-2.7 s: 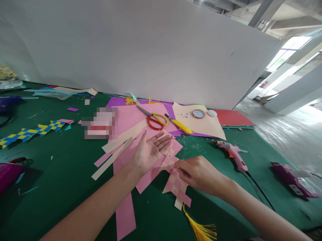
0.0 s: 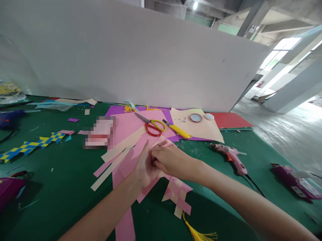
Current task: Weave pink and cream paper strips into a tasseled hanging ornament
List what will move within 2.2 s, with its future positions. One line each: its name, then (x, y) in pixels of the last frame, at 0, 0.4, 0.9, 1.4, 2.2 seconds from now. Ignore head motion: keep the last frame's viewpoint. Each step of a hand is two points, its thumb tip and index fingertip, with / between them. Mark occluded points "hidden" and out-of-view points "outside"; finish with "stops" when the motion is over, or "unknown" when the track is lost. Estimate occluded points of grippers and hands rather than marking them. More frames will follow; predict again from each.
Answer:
left hand: (155, 139)/(170, 139) (153, 138)/(167, 139) (138, 134)/(146, 133) (158, 145)/(158, 139) (160, 143)/(160, 137)

